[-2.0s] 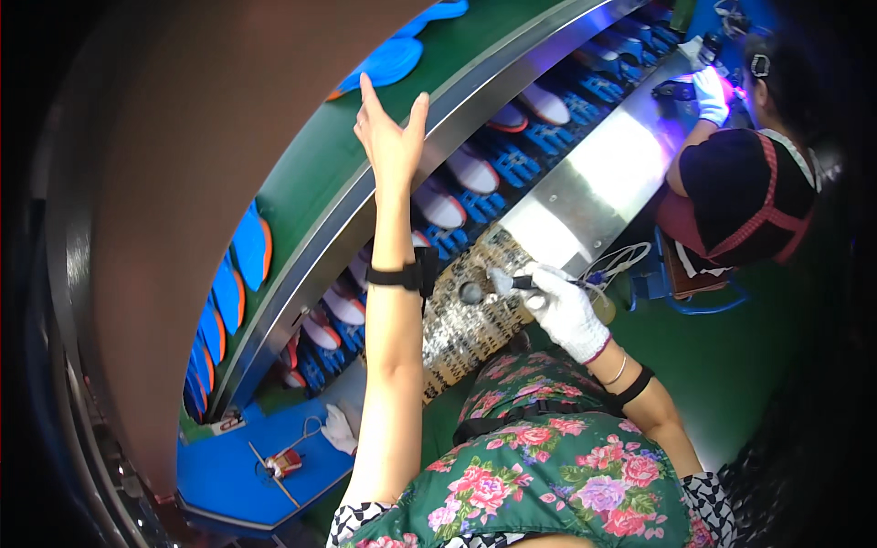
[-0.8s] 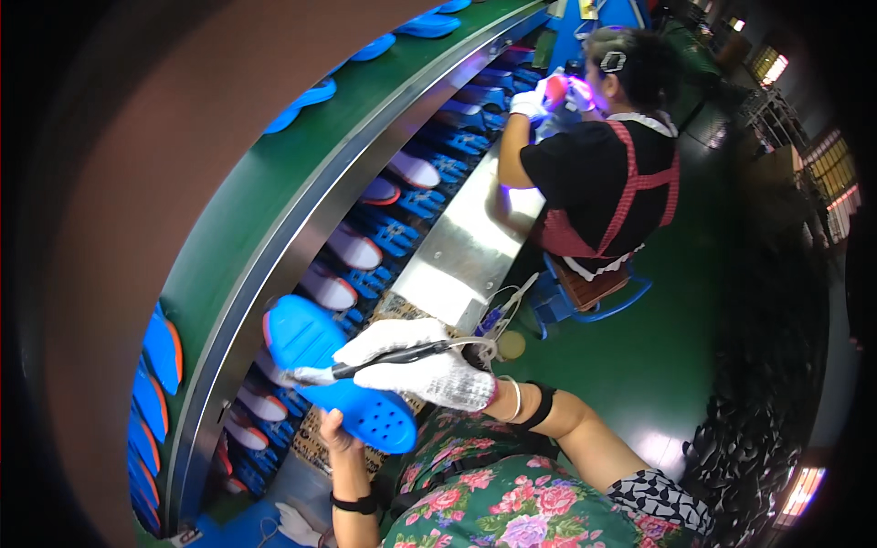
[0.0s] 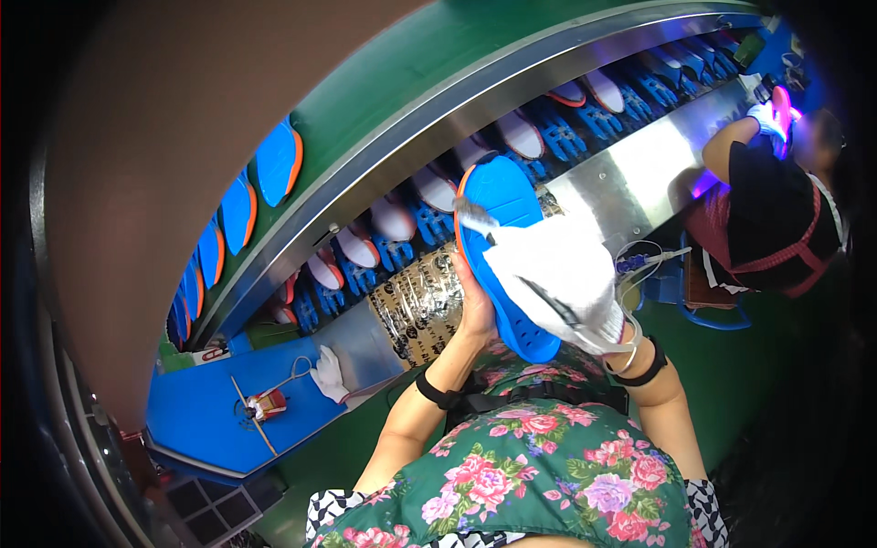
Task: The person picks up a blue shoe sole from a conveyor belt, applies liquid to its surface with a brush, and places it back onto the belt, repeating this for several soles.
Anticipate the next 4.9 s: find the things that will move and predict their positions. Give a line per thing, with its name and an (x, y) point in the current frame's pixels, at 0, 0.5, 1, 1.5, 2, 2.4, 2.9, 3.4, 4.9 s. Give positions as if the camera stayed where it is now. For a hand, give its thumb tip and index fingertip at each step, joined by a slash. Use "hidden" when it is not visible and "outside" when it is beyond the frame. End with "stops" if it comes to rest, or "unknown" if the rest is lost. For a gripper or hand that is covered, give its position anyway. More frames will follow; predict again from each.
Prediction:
glue brush with black handle: (504, 240) (508, 226) (488, 289) (496, 277) (501, 297) (501, 290) (489, 331) (569, 207) (532, 215)
blue shoe sole with orange edge: (504, 258) (487, 253) (476, 248) (459, 234) (432, 224) (448, 207) (494, 229) (416, 101) (509, 239)
left hand: (444, 252)/(499, 226) (420, 252)/(477, 218) (409, 252)/(467, 222) (395, 243)/(497, 226) (371, 230)/(456, 194) (370, 203)/(471, 182) (428, 180)/(513, 201) (367, 93)/(420, 64) (477, 264)/(518, 240)
right hand: (525, 272)/(511, 249) (526, 273)/(514, 246) (508, 316)/(497, 304) (508, 313)/(498, 302) (516, 317)/(509, 304) (512, 319)/(503, 308) (513, 353)/(495, 345) (599, 213)/(583, 190) (557, 258)/(547, 232)

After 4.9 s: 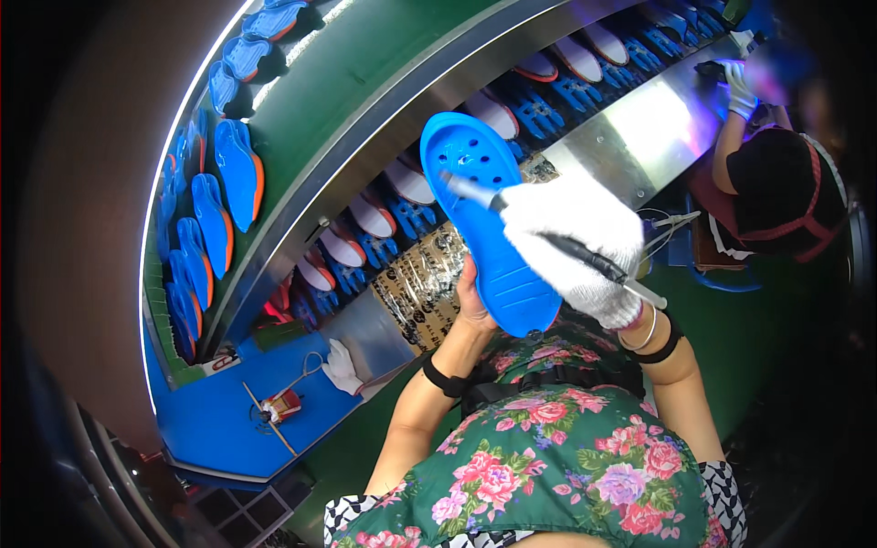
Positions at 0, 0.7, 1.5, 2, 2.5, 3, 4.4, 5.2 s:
glue brush with black handle: (504, 207) (494, 218) (492, 279) (510, 261) (500, 290) (505, 275) (520, 233) (595, 203)
blue shoe sole with orange edge: (491, 226) (443, 196) (439, 174) (462, 173) (486, 181) (483, 168) (271, 126) (263, 129)
left hand: (458, 256)/(504, 223) (416, 220)/(480, 172) (380, 204)/(479, 152) (390, 200)/(484, 150) (413, 184)/(504, 163) (412, 177)/(500, 148) (252, 185)/(301, 121) outside
right hand: (536, 252)/(522, 226) (505, 267)/(498, 249) (506, 306)/(494, 295) (525, 293)/(520, 282) (523, 321)/(506, 313) (521, 293)/(517, 280) (531, 238)/(522, 226) (604, 210)/(598, 199)

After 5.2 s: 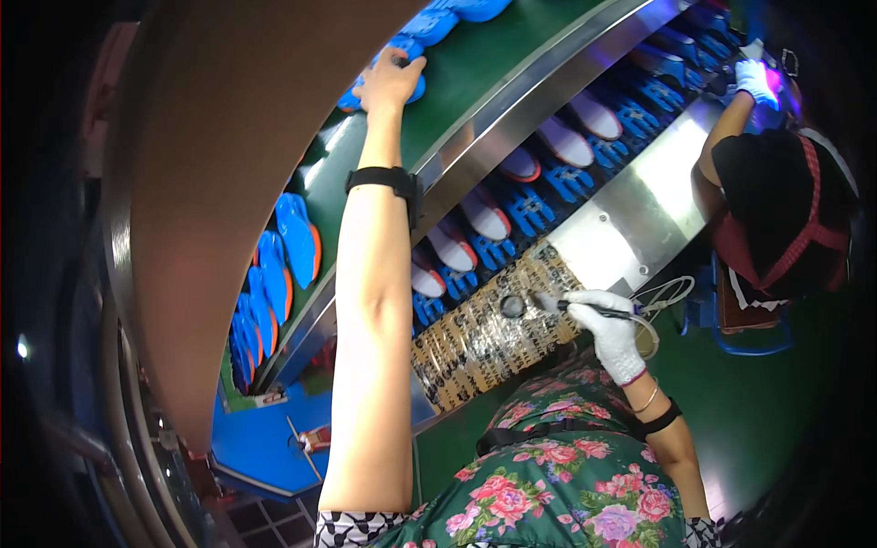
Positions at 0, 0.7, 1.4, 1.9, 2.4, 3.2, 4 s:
glue brush with black handle: (565, 306) (559, 309) (464, 316) (470, 306) (457, 336) (479, 363) (487, 362)
blue shoe sole with orange edge: (384, 79) (395, 293) (484, 320) (485, 322) (476, 290) (439, 298) (439, 279)
left hand: (418, 61)/(396, 55) (365, 354)/(405, 273) (415, 313)/(476, 274) (421, 322)/(475, 283) (415, 313)/(465, 282) (383, 304)/(474, 277) (373, 281)/(454, 243)
right hand: (573, 312)/(569, 300) (574, 312)/(570, 298) (492, 338)/(478, 323) (489, 341)/(478, 322) (475, 368)/(453, 362) (494, 375)/(487, 369) (498, 386)/(485, 379)

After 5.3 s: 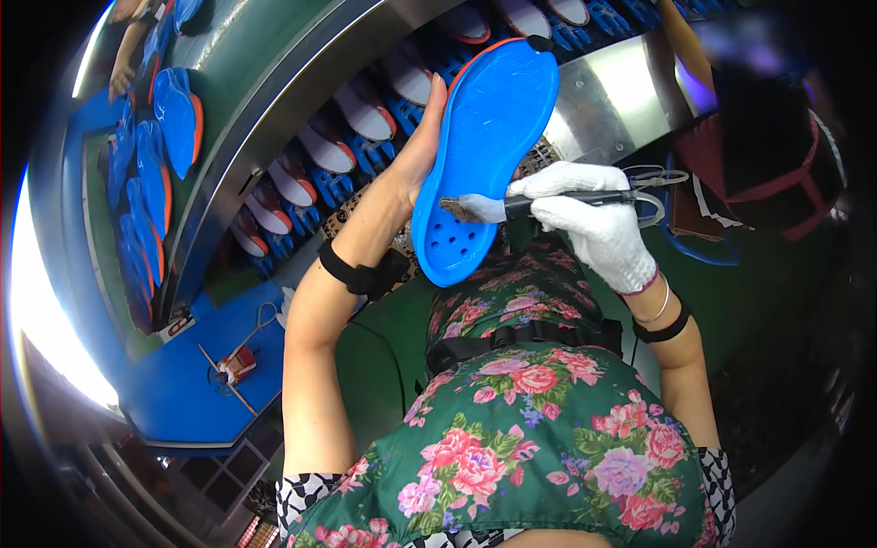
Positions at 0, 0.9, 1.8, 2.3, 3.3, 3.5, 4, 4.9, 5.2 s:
glue brush with black handle: (514, 207) (594, 152) (617, 149) (544, 139) (549, 135) (530, 67) (538, 76) (500, 168) (494, 205)
blue shoe sole with orange edge: (480, 158) (472, 125) (471, 131) (480, 124) (481, 131) (491, 140) (490, 142) (413, 85) (413, 81)
left hand: (424, 74)/(506, 110) (374, 67)/(489, 65) (367, 93)/(469, 67) (423, 95)/(516, 86) (419, 162)/(506, 131) (430, 171)/(497, 148) (444, 175)/(504, 153) (378, 123)/(489, 72) (359, 117)/(485, 69)
right hand: (538, 208)/(522, 189) (631, 160)/(614, 128) (672, 174)/(641, 130) (567, 165)/(565, 140) (571, 180)/(575, 154) (563, 151)/(554, 115) (568, 157)/(561, 114) (525, 205)/(524, 183) (516, 232)/(513, 216)

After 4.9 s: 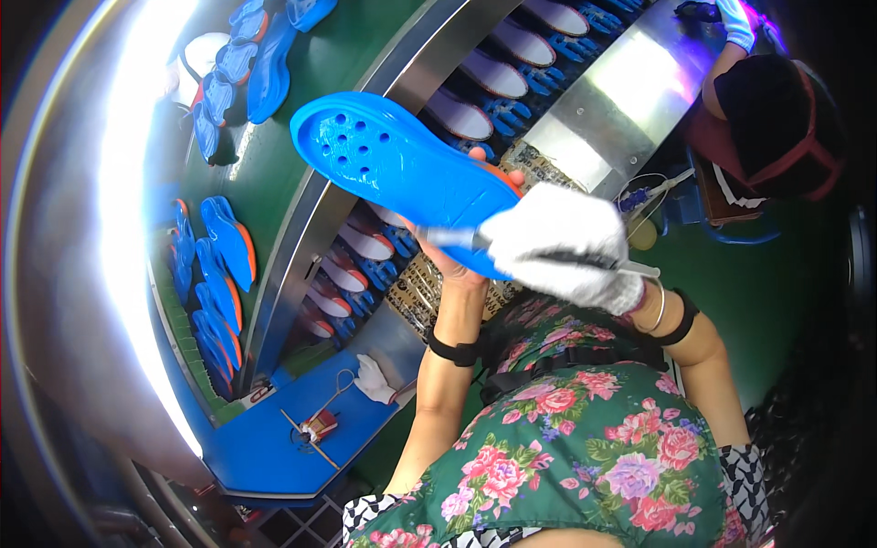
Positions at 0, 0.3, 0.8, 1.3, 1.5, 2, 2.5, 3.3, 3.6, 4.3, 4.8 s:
glue brush with black handle: (482, 240) (486, 268) (494, 287) (500, 285) (492, 286) (501, 266) (499, 181) (528, 226) (499, 247) (511, 238) (538, 227)
blue shoe sole with orange edge: (411, 181) (410, 178) (426, 175) (444, 185) (459, 186) (444, 189) (463, 190) (271, 247) (254, 223) (224, 225) (224, 225)
left hand: (393, 219)/(469, 150) (378, 216)/(464, 148) (376, 204)/(454, 139) (384, 190)/(488, 145) (402, 177)/(499, 151) (400, 179)/(493, 154) (417, 178)/(488, 156) (257, 306)/(307, 185) (242, 253)/(265, 184) (280, 129)/(248, 129) (304, 146)/(291, 157)
right hand: (511, 261)/(500, 248) (510, 284)/(501, 274) (516, 314)/(502, 307) (522, 298)/(518, 287) (523, 314)/(500, 310) (527, 266)/(513, 254) (523, 212)/(509, 201) (552, 227)/(535, 206) (517, 241)/(503, 228) (526, 234)/(516, 222) (552, 223)/(541, 214)

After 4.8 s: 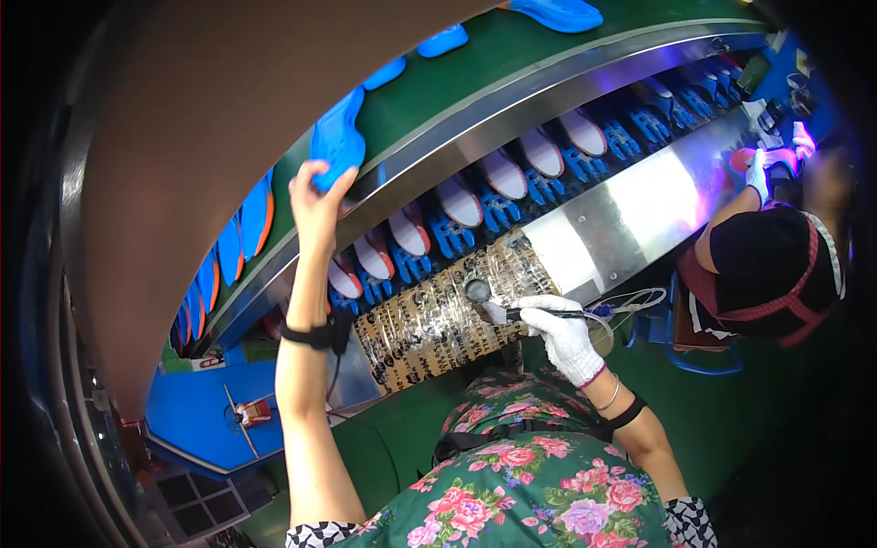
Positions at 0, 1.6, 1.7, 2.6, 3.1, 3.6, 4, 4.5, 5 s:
glue brush with black handle: (515, 314) (450, 270) (440, 281) (457, 317) (459, 353) (465, 358) (454, 370) (511, 301) (524, 302)
blue shoe sole with orange edge: (337, 138) (456, 291) (459, 291) (428, 276) (407, 270) (434, 259) (467, 276) (470, 281) (477, 279)
left hand: (349, 173)/(333, 177) (400, 298)/(461, 271) (398, 296)/(461, 270) (373, 287)/(468, 280) (357, 281)/(443, 275) (365, 248)/(460, 244) (399, 238)/(488, 260) (436, 265)/(479, 260) (439, 269)/(478, 264)
right hand: (528, 315)/(521, 305) (469, 308)/(459, 291) (462, 321)/(446, 307) (468, 351)/(458, 340) (475, 366)/(469, 356) (475, 377)/(470, 368) (471, 395)/(451, 388) (518, 312)/(514, 296) (522, 317)/(523, 304)

